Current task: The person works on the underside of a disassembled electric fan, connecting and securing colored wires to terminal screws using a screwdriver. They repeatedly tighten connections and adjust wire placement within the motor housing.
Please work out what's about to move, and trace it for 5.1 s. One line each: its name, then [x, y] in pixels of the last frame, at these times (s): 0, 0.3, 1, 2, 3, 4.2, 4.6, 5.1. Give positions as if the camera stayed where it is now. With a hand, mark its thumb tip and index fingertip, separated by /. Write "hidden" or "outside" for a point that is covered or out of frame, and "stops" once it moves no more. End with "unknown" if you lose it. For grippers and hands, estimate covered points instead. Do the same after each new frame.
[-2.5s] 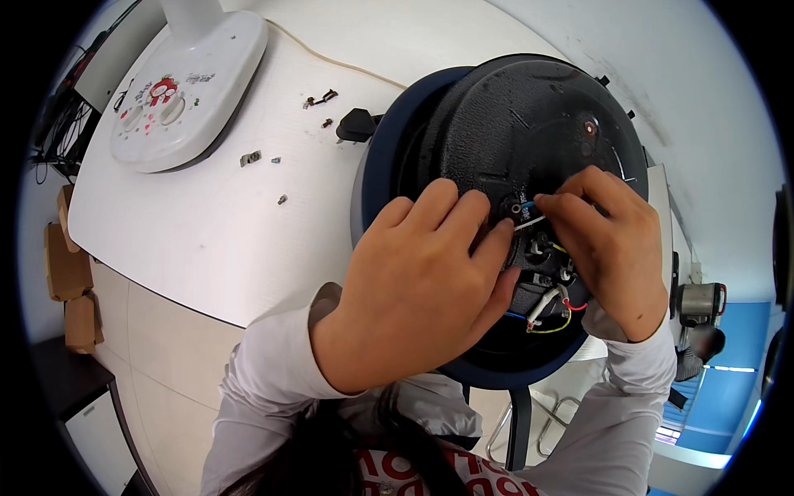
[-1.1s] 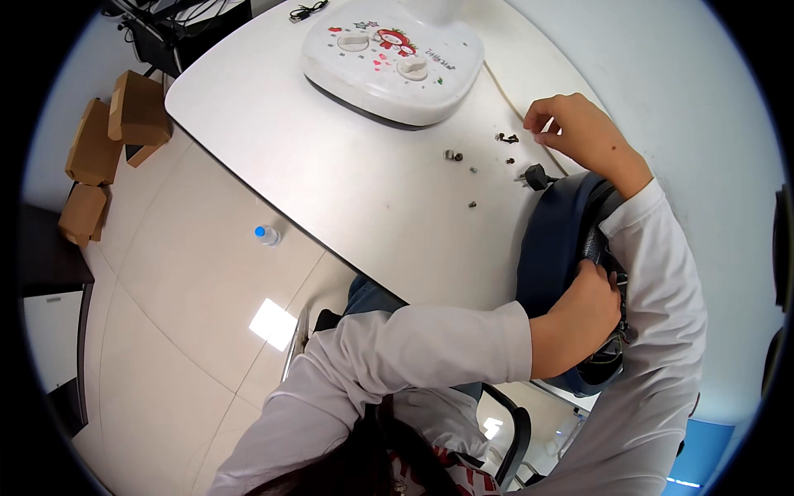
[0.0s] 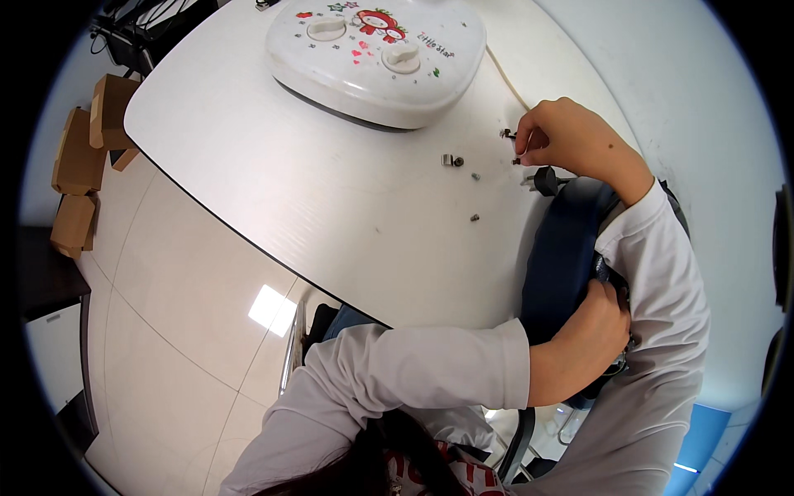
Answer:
small dark screw: [516, 161] [516, 161] hidden [627, 297] [627, 295] [632, 292] [632, 291] hidden
left hand: [588, 336]/[593, 318] [587, 337]/[592, 319] [588, 324]/[613, 286] [590, 328]/[608, 294] [589, 332]/[589, 315] [591, 334]/[607, 307] stops
right hand: [530, 157]/[530, 151] [530, 165]/[530, 155] [662, 249]/[665, 240] [623, 301]/[631, 294] stops

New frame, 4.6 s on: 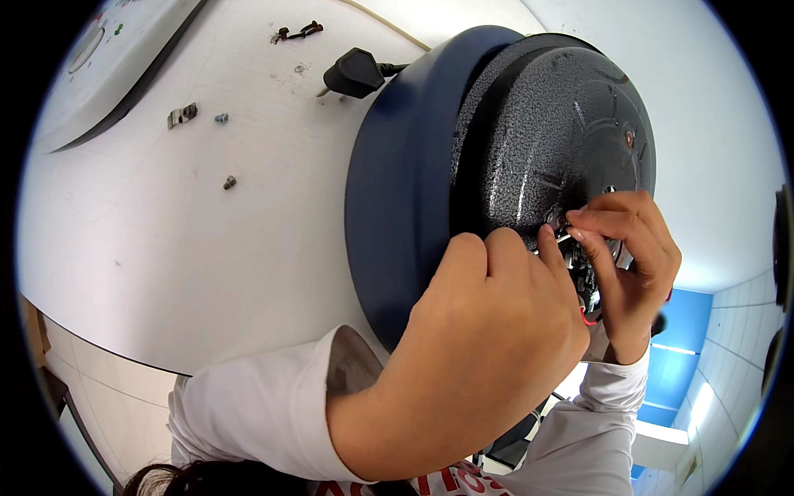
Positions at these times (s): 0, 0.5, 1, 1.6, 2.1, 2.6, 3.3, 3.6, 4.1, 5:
small dark screw: [567, 224] hidden hidden hidden hidden hidden hidden hidden [288, 94] [288, 94]
small metal screw: [230, 182] [230, 182] [230, 182] [230, 182] [230, 182] [230, 182] [230, 182] [230, 182] [325, 59] [616, 198]
left hand: [513, 299]/[526, 255] [513, 296]/[525, 255] [524, 279]/[530, 237] [530, 272]/[532, 239] [540, 275]/[521, 261] [201, 260]/[189, 212] [173, 185]/[165, 150] [181, 183]/[167, 134] [179, 182]/[167, 136] [175, 182]/[180, 119]
right hand: [574, 232]/[577, 216] [567, 238]/[572, 222] [562, 231]/[571, 221] [563, 231]/[569, 214] [572, 224]/[576, 213] [613, 229]/[630, 218] [319, 93]/[313, 78] [282, 168]/[271, 138] [365, 62]/[366, 40] [613, 200]/[627, 199]

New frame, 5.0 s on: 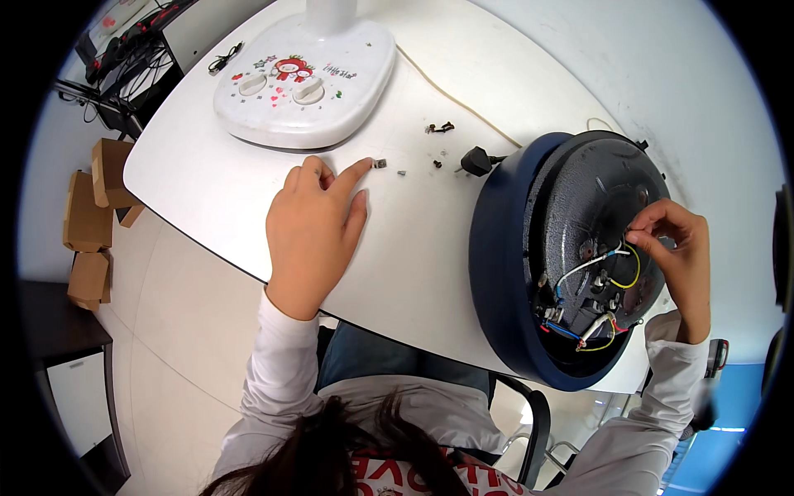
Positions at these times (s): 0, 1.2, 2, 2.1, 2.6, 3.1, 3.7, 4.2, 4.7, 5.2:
small metal screw: [627, 232] [615, 258] [597, 251] [596, 251] [592, 251] [587, 251] [587, 250] [589, 251] hidden hidden
left hand: [356, 197]/[369, 161] [350, 186]/[353, 146] [350, 186]/[351, 149] [352, 188]/[351, 154] [351, 188]/[351, 159] [354, 189]/[352, 161] [353, 189]/[350, 164] [353, 189]/[351, 162] [351, 189]/[353, 161] [480, 266]/[520, 248]
right hand: [629, 236]/[638, 233] [617, 259]/[623, 249] [604, 253]/[607, 243] [605, 253]/[607, 244] [601, 253]/[603, 247] [598, 251]/[601, 244] [599, 251]/[601, 244] [601, 251]/[603, 244] [596, 247]/[606, 243] [592, 247]/[599, 240]

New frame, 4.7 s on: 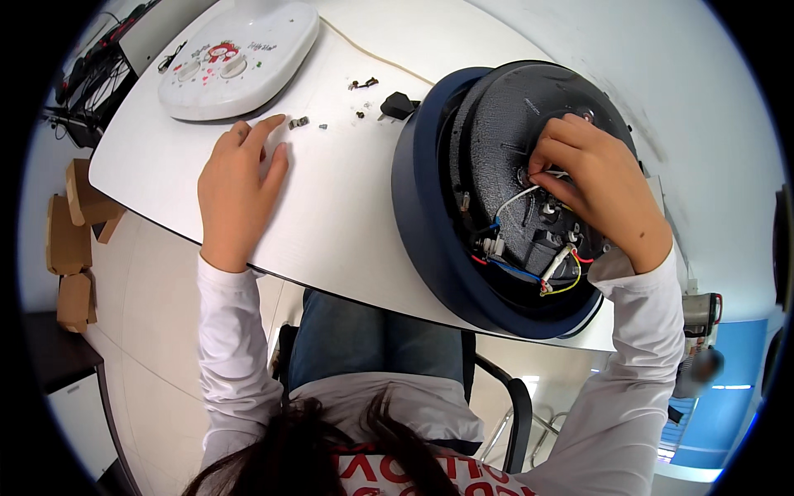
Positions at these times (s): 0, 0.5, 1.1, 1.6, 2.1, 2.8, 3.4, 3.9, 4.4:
small metal screw: hidden hidden hidden [529, 172] hidden hidden [536, 172] [546, 170] [600, 163]
left hand: [278, 150]/[279, 124] [396, 196]/[432, 166] [354, 179]/[366, 158] [358, 189]/[372, 166] [360, 189]/[371, 166] [360, 193]/[373, 170] [360, 193]/[376, 171] [361, 195]/[378, 171] [354, 196]/[369, 175]
right hand: [542, 175]/[552, 168] [537, 176]/[542, 166] [538, 173]/[542, 167] [547, 170]/[549, 160] [542, 173]/[547, 164] [540, 178]/[545, 170] [547, 179]/[555, 166] [560, 170]/[564, 159] [608, 169]/[612, 161]

